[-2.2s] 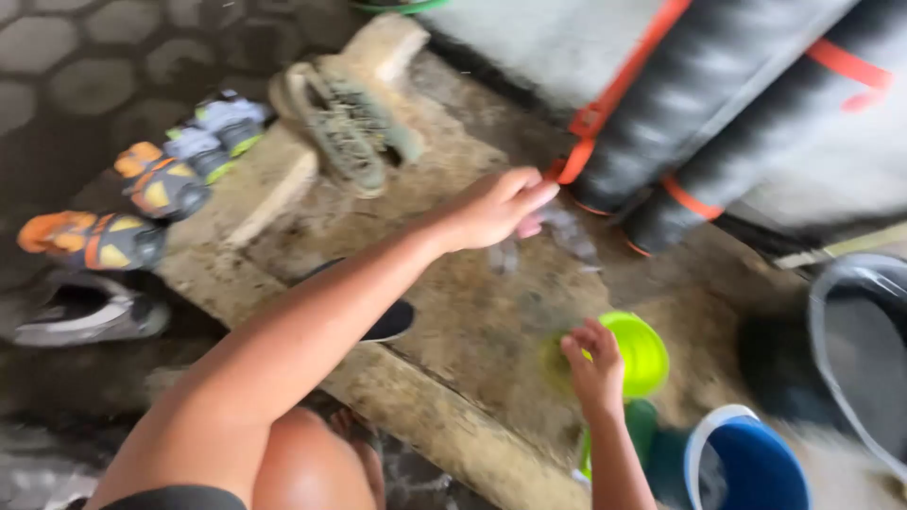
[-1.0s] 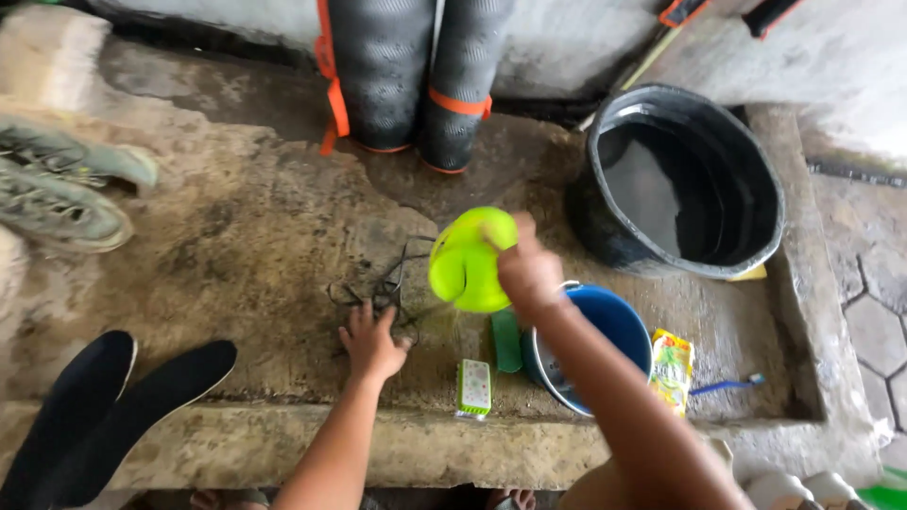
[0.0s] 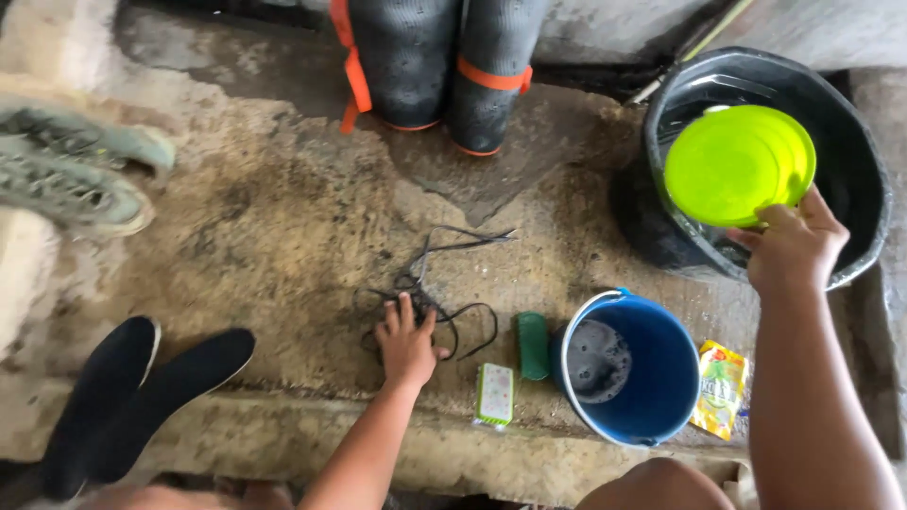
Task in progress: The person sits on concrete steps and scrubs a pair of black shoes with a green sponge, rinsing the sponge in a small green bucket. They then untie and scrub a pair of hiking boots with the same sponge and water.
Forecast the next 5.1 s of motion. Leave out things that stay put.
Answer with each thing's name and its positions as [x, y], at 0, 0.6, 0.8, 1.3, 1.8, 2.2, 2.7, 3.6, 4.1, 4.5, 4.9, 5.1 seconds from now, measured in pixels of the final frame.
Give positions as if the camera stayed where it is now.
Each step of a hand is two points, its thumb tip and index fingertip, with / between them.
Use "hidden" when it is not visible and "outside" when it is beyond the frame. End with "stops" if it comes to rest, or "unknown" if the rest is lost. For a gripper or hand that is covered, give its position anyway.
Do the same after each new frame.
lime green water dipper: [738, 164] [479, 273] [500, 261] [508, 262] stops
black shoelaces: [429, 293] [419, 289] [427, 288] [369, 263] [446, 275] [432, 308] [435, 300] [392, 299] [364, 321] stops
green and white scrub brush: [495, 394] [495, 394] [495, 394] [484, 374] [628, 364] [576, 347] [469, 346] [356, 315] [401, 284] [385, 290] [394, 288] [393, 297]
left hand: [445, 345]/[433, 309] [441, 335]/[422, 305] [417, 334]/[415, 331] [338, 242]/[333, 245] [433, 267]/[420, 263] [376, 346]/[371, 343] [423, 352]/[422, 340] [324, 365]/[320, 356] [329, 359]/[321, 351] [315, 350]/[315, 347] [317, 345]/[312, 348] [316, 341]/[312, 346]
right hand: [756, 212]/[778, 171] [526, 282]/[528, 248] [527, 282]/[550, 267] [474, 380]/[499, 349] [598, 351]/[609, 321] [566, 352]/[579, 311] [485, 353]/[493, 284] [372, 329]/[367, 301] [394, 310]/[403, 275] [379, 325]/[377, 286] [398, 312]/[401, 277] [390, 322]/[400, 284]

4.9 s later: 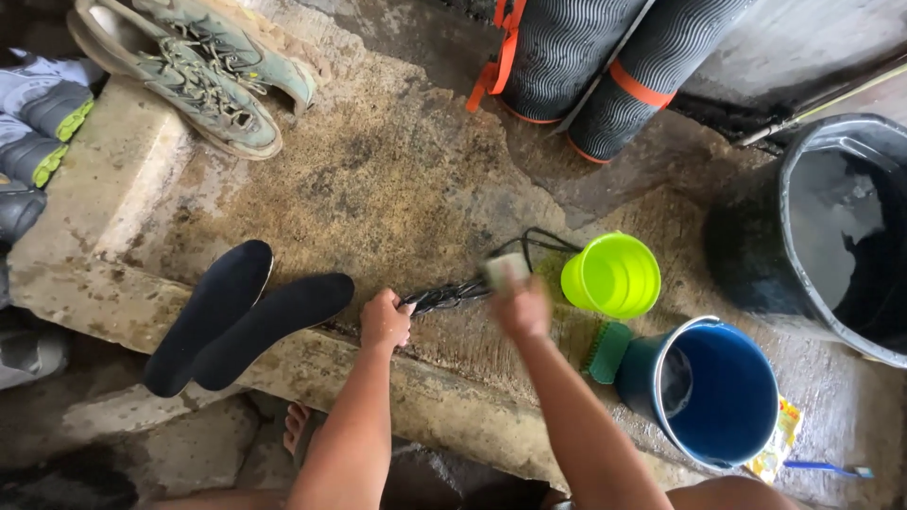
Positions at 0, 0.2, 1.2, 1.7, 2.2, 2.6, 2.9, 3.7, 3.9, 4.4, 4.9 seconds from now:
black shoelaces: [451, 295] [449, 296] [462, 299] [466, 299] [438, 303] [446, 300] [437, 299] [463, 289] [493, 267] [470, 269] [475, 283]
green and white scrub brush: [506, 272] [499, 280] [494, 303] [434, 319] [460, 299] [492, 276] [472, 279] [524, 279] [544, 297] [469, 300] [513, 316]
left hand: [409, 308]/[400, 310] [409, 304]/[400, 308] [450, 325]/[449, 312] [426, 337]/[418, 321] [434, 324]/[423, 320] [435, 324]/[420, 325] [433, 329]/[419, 321] [445, 313]/[435, 319] [481, 288]/[466, 284] [462, 315]/[458, 312] [456, 316]/[452, 310]
right hand: [491, 295]/[504, 263] [477, 303]/[498, 269] [488, 306]/[512, 281] [447, 338]/[451, 321] [467, 323]/[466, 294] [475, 304]/[487, 262] [467, 314]/[478, 273] [510, 297]/[533, 267] [527, 310]/[556, 287] [496, 304]/[495, 294] [501, 345]/[516, 308]

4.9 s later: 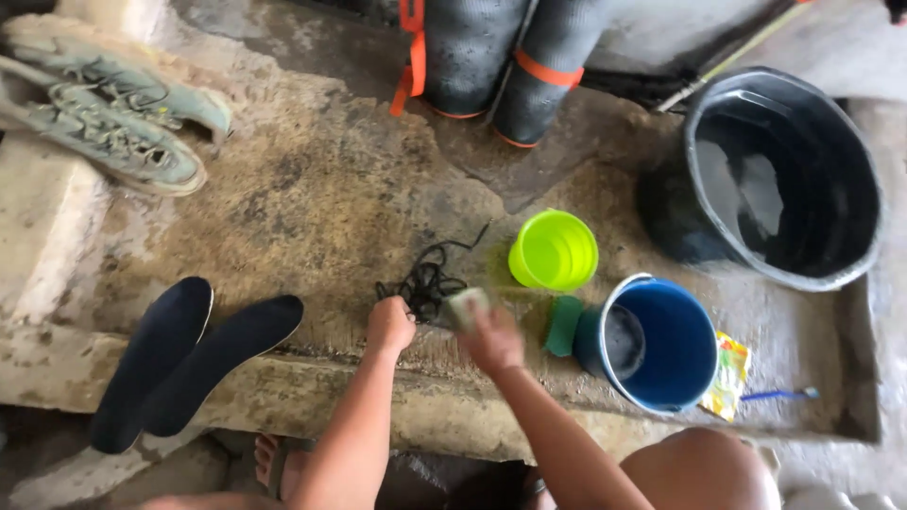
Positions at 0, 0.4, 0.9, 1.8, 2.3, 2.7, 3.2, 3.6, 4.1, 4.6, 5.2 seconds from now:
lime green water dipper: [554, 251] [554, 251] [554, 251] [505, 297] [483, 331] [499, 334] [506, 358] stops
black shoelaces: [425, 282] [443, 282] [514, 352] [556, 325] [470, 334] [472, 316] [500, 348] [520, 366] [526, 393] [517, 379] [505, 369]
green and white scrub brush: [466, 307] [528, 342] [534, 355] [551, 386] stops
left hand: [412, 317]/[408, 312] [446, 284]/[430, 279] [513, 372]/[522, 354] [491, 339]/[496, 326] [465, 382]/[467, 362] [463, 371]/[464, 347] [486, 358]/[487, 318] [535, 337]/[537, 330] [580, 348]/[574, 344] [390, 166]/[399, 178] [499, 278]/[504, 291]
right hand: [460, 338]/[467, 299] [510, 369]/[538, 335] [536, 328]/[525, 329] [549, 312]/[547, 300] [464, 329]/[470, 324] [479, 320]/[479, 320] [506, 328]/[506, 317] [562, 334]/[566, 331] [579, 318]/[578, 336] [590, 332]/[584, 348] [541, 325]/[530, 341]

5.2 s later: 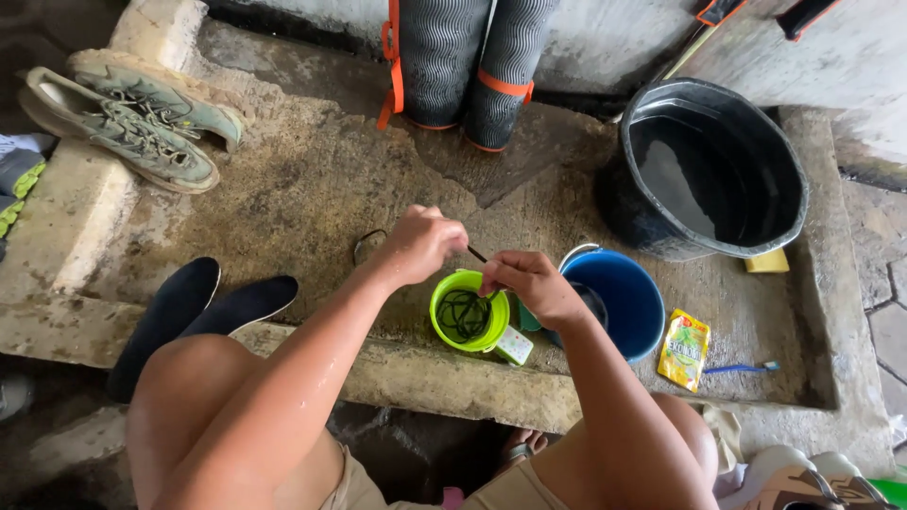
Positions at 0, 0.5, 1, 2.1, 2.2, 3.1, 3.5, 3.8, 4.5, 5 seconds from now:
black shoelaces: [462, 309] [468, 307] [465, 307] [469, 306] [467, 307] [466, 308] [441, 280] [455, 295] [457, 282] [431, 264]
left hand: [457, 238]/[462, 248] [402, 239]/[409, 206] [441, 213]/[430, 218] [387, 199]/[378, 197] [362, 206]/[357, 202] [471, 276]/[482, 266] [428, 269]/[426, 267] [453, 257]/[450, 254] [451, 222]/[450, 227] [357, 183]/[358, 173]
right hand: [487, 265]/[479, 280] [512, 267]/[507, 279] [501, 260]/[493, 275] [510, 269]/[505, 286] [511, 271]/[507, 288] [474, 284]/[477, 290] [450, 325]/[449, 324] [456, 294]/[448, 285] [518, 265]/[507, 256] [537, 257]/[533, 256]

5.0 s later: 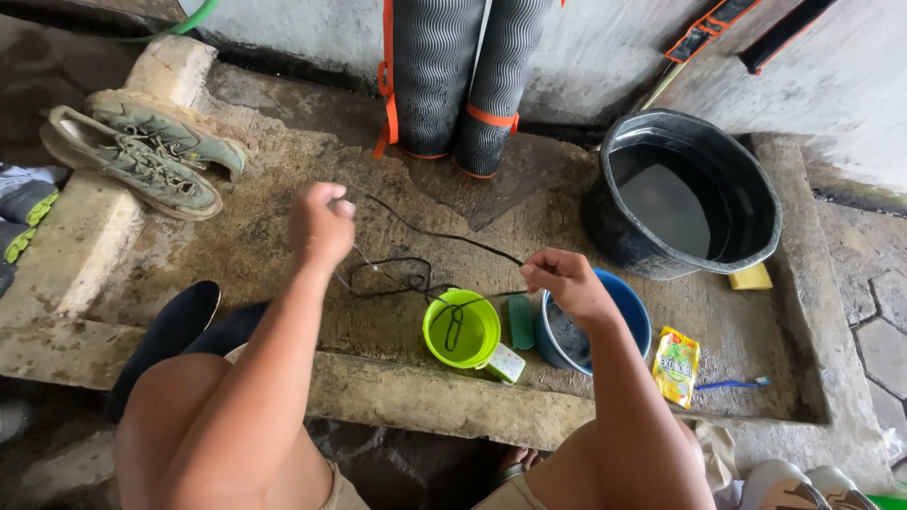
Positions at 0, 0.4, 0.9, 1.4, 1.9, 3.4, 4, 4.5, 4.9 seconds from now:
black shoelaces: [422, 280] [452, 308] [423, 281] [404, 290] [450, 289] [452, 305] [451, 304] [456, 289] [461, 269]
left hand: [353, 206]/[354, 197] [468, 270]/[471, 279] [361, 219]/[360, 223] [465, 248]/[467, 262] [458, 245]/[454, 252] [474, 268]/[468, 280] [467, 262]/[468, 279] [474, 263]/[470, 279] [475, 269]/[465, 269]
right hand: [521, 272]/[518, 271] [484, 279]/[480, 286] [535, 281]/[537, 296] [463, 286]/[465, 290] [506, 283]/[501, 280] [481, 273]/[476, 266] [475, 288]/[470, 287] [467, 287]/[469, 272] [472, 278]/[479, 273]

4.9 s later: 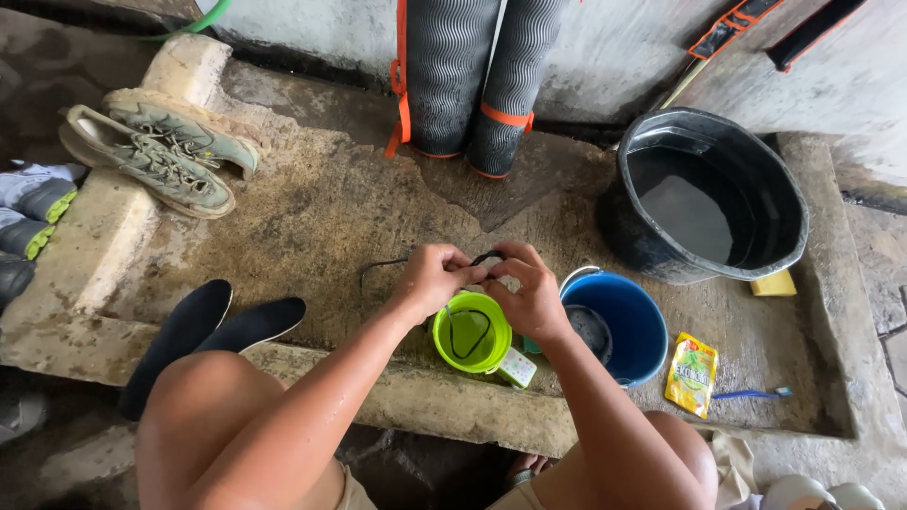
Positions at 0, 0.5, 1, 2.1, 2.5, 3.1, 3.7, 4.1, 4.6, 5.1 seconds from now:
black shoelaces: [473, 272] [478, 291] [468, 293] [453, 270] [509, 253] [406, 260] [156, 195] [140, 275] [167, 341] [172, 342]
left hand: [487, 272]/[477, 272] [488, 282]/[486, 272] [486, 264]/[485, 271] [449, 216]/[458, 213] [431, 275]/[418, 295] [434, 253]/[416, 251] [160, 151]/[132, 150] [144, 263]/[108, 235] [209, 358]/[155, 341] [205, 365]/[141, 329]
right hand: [484, 282]/[492, 277] [493, 288]/[490, 281] [478, 285]/[489, 274] [461, 270]/[469, 269] [619, 204]/[635, 203] [408, 270]/[399, 248] [391, 290]/[386, 274] [409, 316]/[409, 313] [432, 332]/[430, 323] [427, 334]/[428, 323]

